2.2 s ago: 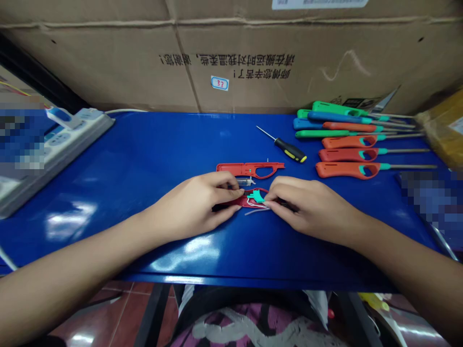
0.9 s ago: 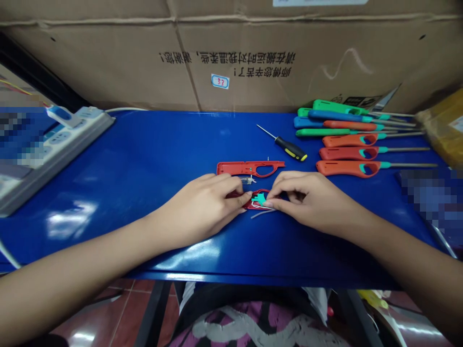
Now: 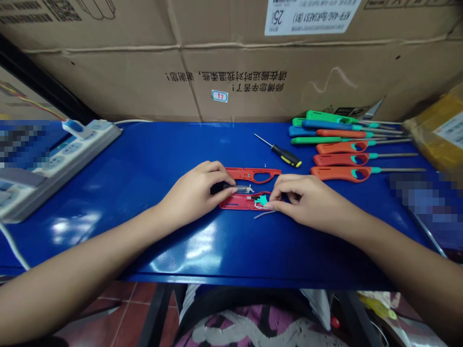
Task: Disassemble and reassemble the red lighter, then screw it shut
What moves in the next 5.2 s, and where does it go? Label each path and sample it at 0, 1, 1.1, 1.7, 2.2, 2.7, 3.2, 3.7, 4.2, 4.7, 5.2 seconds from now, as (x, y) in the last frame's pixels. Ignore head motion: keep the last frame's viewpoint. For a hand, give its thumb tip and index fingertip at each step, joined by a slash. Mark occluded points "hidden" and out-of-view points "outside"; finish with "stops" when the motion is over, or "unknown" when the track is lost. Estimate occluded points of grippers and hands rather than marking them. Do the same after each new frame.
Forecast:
clear lighter fuel tank: (239, 189) (238, 183) (242, 188) (242, 197) (244, 199) (244, 199) (244, 200) (244, 202) (245, 205) (245, 206) (244, 202)
left hand: (235, 188)/(234, 187) (239, 188)/(245, 184) (239, 193)/(247, 188) (238, 197)/(247, 198) (240, 200)/(247, 200) (240, 201)/(248, 201) (240, 201)/(248, 202) (242, 202)/(247, 206) (243, 205)/(247, 208) (243, 207)/(248, 209) (242, 202)/(247, 206)
right hand: (265, 202)/(270, 207) (269, 216)/(263, 215) (266, 212)/(265, 217) (264, 205)/(263, 208) (265, 207)/(263, 209) (264, 204)/(263, 208) (264, 205)/(262, 210) (263, 205)/(262, 211) (263, 207)/(259, 213) (263, 208)/(258, 213) (266, 203)/(260, 206)

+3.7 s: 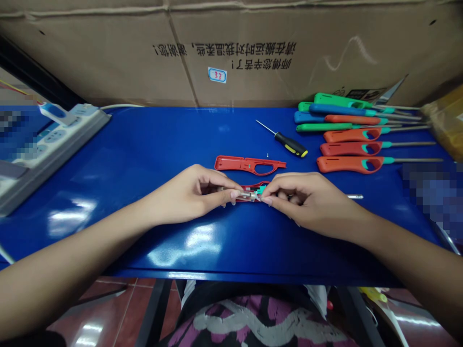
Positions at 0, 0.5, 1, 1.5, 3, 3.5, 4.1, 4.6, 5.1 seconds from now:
clear lighter fuel tank: (245, 196) (246, 199) (245, 200) (244, 196) (248, 193) (234, 191) (239, 194) (237, 189) hidden
left hand: (242, 195)/(248, 199) (242, 199)/(247, 201) (243, 201)/(249, 203) (242, 196)/(248, 199) (244, 194)/(253, 191) (228, 197)/(242, 189) (234, 195)/(239, 196) (234, 184)/(236, 176) (239, 198)/(258, 194)
right hand: (264, 198)/(263, 205) (264, 201)/(260, 207) (265, 201)/(259, 207) (269, 197)/(261, 200) (270, 194)/(264, 199) (272, 190)/(263, 184) (266, 217)/(248, 198) (298, 174)/(289, 172) (276, 193)/(272, 192)

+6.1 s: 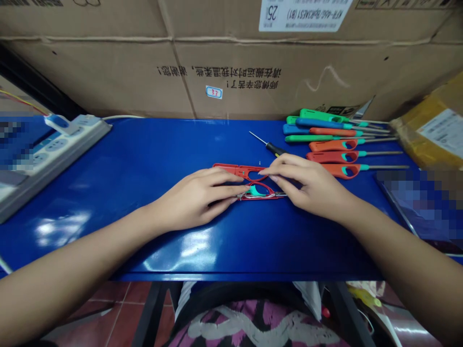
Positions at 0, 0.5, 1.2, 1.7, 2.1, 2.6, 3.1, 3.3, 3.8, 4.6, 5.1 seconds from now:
red lighter body with metal nozzle: (252, 192) (251, 194) (250, 195) (248, 197) (246, 197) (246, 194) (246, 195) (246, 195) (247, 202) (253, 195) (249, 183)
red lighter casing half: (245, 173) (248, 164) (247, 191) (245, 193) (243, 193) (243, 189) (244, 191) (244, 192) (245, 200) (251, 193) (247, 181)
left hand: (235, 200)/(252, 191) (226, 182)/(242, 165) (230, 205)/(234, 189) (227, 203)/(231, 190) (225, 207)/(229, 191) (226, 200)/(228, 189) (228, 199)/(229, 192) (232, 202)/(230, 195) (242, 213)/(244, 206) (241, 208)/(244, 196) (227, 192)/(231, 183)
right hand: (275, 178)/(260, 178) (272, 170)/(275, 172) (265, 195)/(260, 183) (262, 198)/(256, 189) (260, 197)/(254, 186) (262, 199)/(258, 185) (263, 198)/(262, 194) (261, 200)/(253, 184) (259, 203)/(254, 198) (259, 200)/(256, 194) (271, 185)/(275, 182)

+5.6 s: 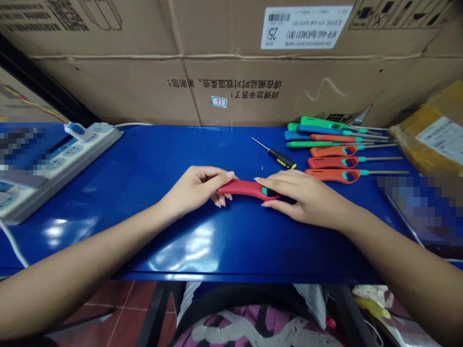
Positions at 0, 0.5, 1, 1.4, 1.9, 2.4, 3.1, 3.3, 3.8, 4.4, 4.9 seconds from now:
red lighter body with metal nozzle: (253, 190) (254, 199) (248, 189) (244, 197) (235, 186) (239, 192) (239, 195) (240, 196) (241, 196) (249, 190) (263, 201)
left hand: (237, 173)/(240, 182) (244, 212)/(252, 201) (227, 194)/(233, 185) (238, 205)/(237, 199) (231, 193)/(227, 188) (235, 200)/(232, 191) (240, 203)/(234, 198) (239, 204)/(234, 199) (243, 202)/(236, 200) (229, 195)/(234, 185) (235, 206)/(249, 199)
right hand: (267, 204)/(255, 182) (266, 202)/(256, 197) (272, 194)/(273, 193) (265, 203)/(263, 196) (276, 190)/(273, 191) (270, 196)/(266, 193) (271, 196)/(265, 192) (271, 198)/(264, 193) (270, 199)/(265, 195) (281, 195)/(286, 199) (286, 169)/(288, 160)

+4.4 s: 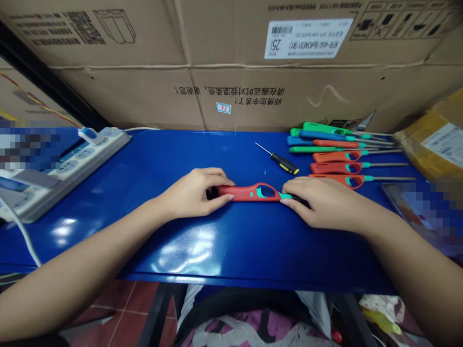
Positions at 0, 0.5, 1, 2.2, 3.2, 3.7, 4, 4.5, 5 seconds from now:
red lighter body with metal nozzle: (252, 194) (266, 205) (268, 204) (281, 209) (279, 209) (275, 210) stops
black and yellow screwdriver: (281, 161) (282, 161) (300, 149) (305, 167) (298, 172) (261, 175) (259, 184) (257, 189) (264, 180)
tiny silver screw: (265, 173) (265, 173) (265, 173) (251, 201) (250, 204) (250, 205) (252, 212) (252, 212) hidden
left hand: (232, 198)/(237, 188) (238, 209)/(251, 203) (245, 214)/(252, 199) (258, 218)/(262, 204) (253, 210)/(254, 209) (254, 213)/(257, 209) (257, 227)/(262, 205) stops
right hand: (283, 199)/(288, 203) (289, 173)/(290, 164) (315, 145)/(308, 138) (339, 138)/(319, 148) (333, 150)/(318, 152) (271, 186)/(268, 141) (277, 184)/(275, 143) (270, 194)/(269, 153) (265, 189)/(269, 155)

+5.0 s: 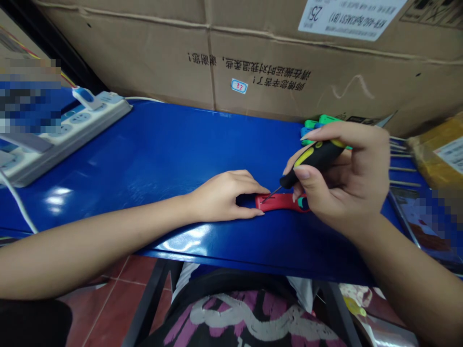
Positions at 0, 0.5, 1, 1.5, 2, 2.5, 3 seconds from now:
red lighter body with metal nozzle: (284, 201) (281, 202) (282, 202) (279, 205) (276, 207) (283, 205) (283, 205)
black and yellow screwdriver: (307, 164) (306, 172) (299, 166) (294, 179) (300, 183) (292, 170) (298, 183)
left hand: (264, 214)/(273, 197) (264, 214)/(273, 199) (264, 218)/(281, 199) (267, 230)/(271, 213) (268, 229)/(264, 215) (269, 229)/(278, 209) (268, 229)/(271, 216)
right hand: (288, 177)/(302, 140) (280, 189)/(294, 144) (303, 174)/(301, 119) (299, 187)/(284, 149) (286, 190)/(278, 157) (295, 171)/(282, 142) (308, 181)/(277, 146)

